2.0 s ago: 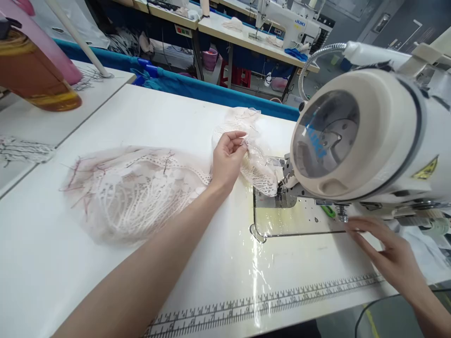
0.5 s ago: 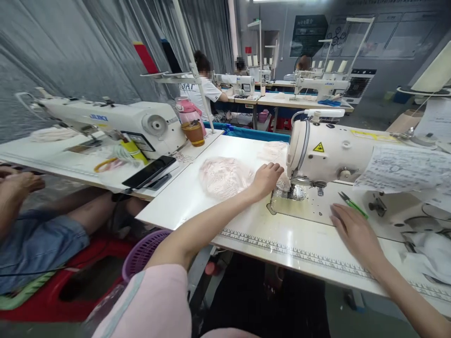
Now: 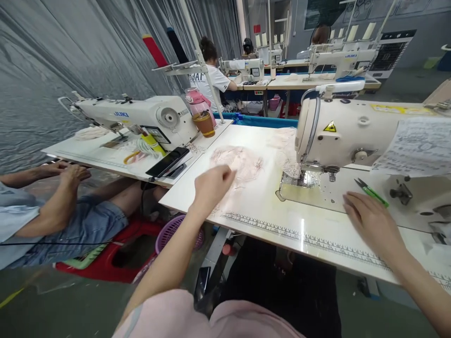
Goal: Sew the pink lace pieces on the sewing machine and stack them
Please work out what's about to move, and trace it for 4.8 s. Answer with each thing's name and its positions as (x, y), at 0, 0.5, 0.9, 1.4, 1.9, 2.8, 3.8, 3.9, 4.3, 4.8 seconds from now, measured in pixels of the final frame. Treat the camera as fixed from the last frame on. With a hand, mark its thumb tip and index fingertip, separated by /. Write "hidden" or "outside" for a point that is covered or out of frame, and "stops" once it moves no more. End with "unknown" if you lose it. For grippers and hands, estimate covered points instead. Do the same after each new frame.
pink lace piece: (237, 173) (285, 217) (283, 218) (279, 209) (284, 210) (287, 207) (280, 197) (280, 193) (290, 186) (290, 185)
left hand: (236, 171)/(232, 178) (287, 218)/(292, 213) (294, 190)/(287, 190) (289, 180)/(296, 183) (297, 193)/(304, 184) (296, 186)/(302, 179) (279, 208)/(287, 200) (274, 196)/(283, 195) (287, 182)/(295, 183) (291, 180)/(296, 184)
right hand: (348, 209)/(346, 197) (330, 205)/(320, 197) (299, 194)/(296, 181) (308, 186)/(301, 182) (314, 185)/(304, 188) (314, 186)/(303, 182) (314, 185)/(302, 185) (312, 188)/(301, 185) (308, 185)/(303, 188) (307, 188)/(299, 191)

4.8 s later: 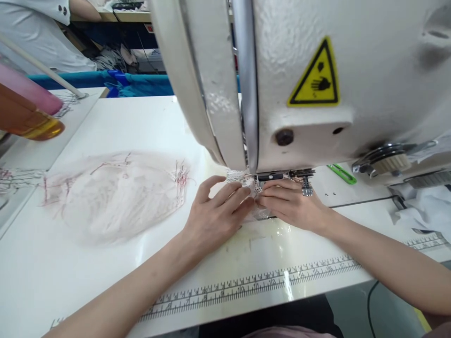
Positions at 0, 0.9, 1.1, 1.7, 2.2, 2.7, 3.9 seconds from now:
left hand: (243, 200)/(254, 200) (248, 207)/(262, 189) (249, 208)/(262, 188) (250, 206)/(264, 188) (240, 209)/(259, 194) (240, 208)/(254, 190) (251, 206)/(256, 187)
right hand: (271, 197)/(260, 205) (274, 193)/(266, 201) (274, 193)/(265, 200) (277, 190)/(269, 195) (270, 196)/(260, 198) (263, 198)/(256, 199) (274, 189)/(263, 189)

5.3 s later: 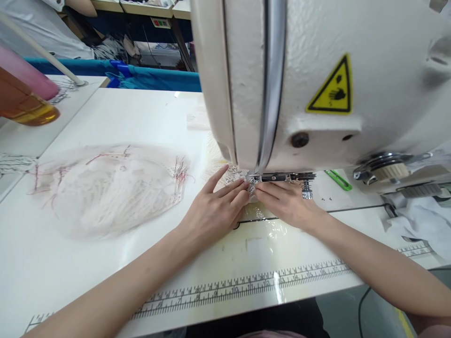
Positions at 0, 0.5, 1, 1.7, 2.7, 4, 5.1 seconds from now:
pink lace piece: (242, 182) (238, 182) (236, 184) (238, 186) (241, 186) (233, 180) (229, 175)
left hand: (243, 200)/(248, 201) (240, 207)/(240, 211) (241, 211)/(230, 223) (240, 216)/(256, 191) (245, 212)/(257, 189) (246, 210)/(258, 203) (244, 200)/(251, 189)
right hand: (271, 194)/(255, 197) (259, 209)/(254, 210) unknown

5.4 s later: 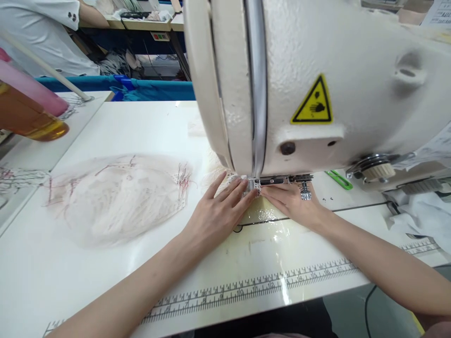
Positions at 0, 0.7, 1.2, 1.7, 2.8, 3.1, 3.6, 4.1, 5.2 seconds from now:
pink lace piece: (118, 199) (118, 199) (118, 199) (118, 199) (118, 199) (118, 199) (118, 199) (130, 195) outside
left hand: (245, 204)/(256, 191) (245, 202)/(257, 189) (249, 203)/(256, 187) (248, 202)/(256, 186) (249, 202)/(253, 184) (235, 208)/(246, 194) (170, 218)/(173, 196) (168, 205)/(173, 200) unknown
right hand: (272, 189)/(260, 194) (268, 185)/(262, 184) (263, 200)/(257, 192) (262, 200)/(254, 190) (272, 182)/(271, 180) (278, 180)/(275, 185) (267, 185)/(272, 183) (270, 182)/(275, 190) (271, 183)/(273, 186)

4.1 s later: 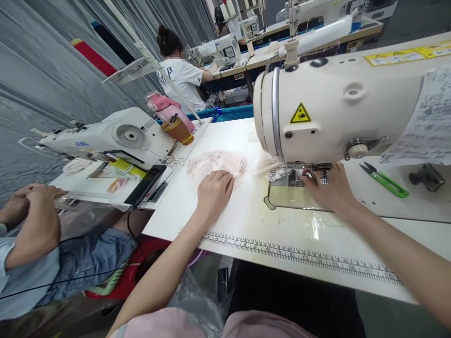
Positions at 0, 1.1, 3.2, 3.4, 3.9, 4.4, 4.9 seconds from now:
pink lace piece: (217, 169) (152, 175) (278, 202) (279, 203) (279, 204) (277, 196) (279, 185)
left hand: (232, 179)/(234, 178) (132, 163)/(142, 159) (289, 203)/(295, 181) (289, 202)/(295, 180) (290, 202)/(294, 180) (272, 231)/(278, 230) (280, 207)/(280, 196)
right hand: (302, 175)/(308, 184) (302, 175)/(307, 181) (301, 183)/(293, 178) (307, 184)/(293, 180) (306, 181)/(295, 183) (306, 191)/(297, 197) (298, 193)/(294, 194)

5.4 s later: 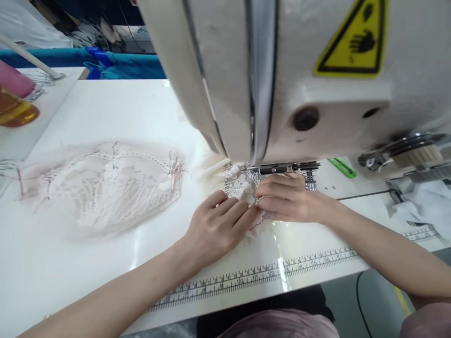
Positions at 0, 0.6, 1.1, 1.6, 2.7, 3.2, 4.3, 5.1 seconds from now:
pink lace piece: (241, 194) (243, 196) (242, 196) (244, 193) (234, 187) (238, 188) (234, 181) (232, 180)
left hand: (253, 211)/(252, 216) (244, 214)/(256, 206) (248, 215)/(254, 206) (257, 217)/(262, 199) (241, 200)/(244, 195) (244, 200)/(253, 182) (250, 200)/(261, 185) (244, 199)/(256, 183)
right hand: (262, 210)/(260, 206) (266, 207)/(258, 208) (265, 204)/(257, 206) (268, 195)/(262, 196) (257, 198)/(250, 202) (267, 191)/(255, 194) (270, 179)/(270, 188) (261, 191)/(251, 198)

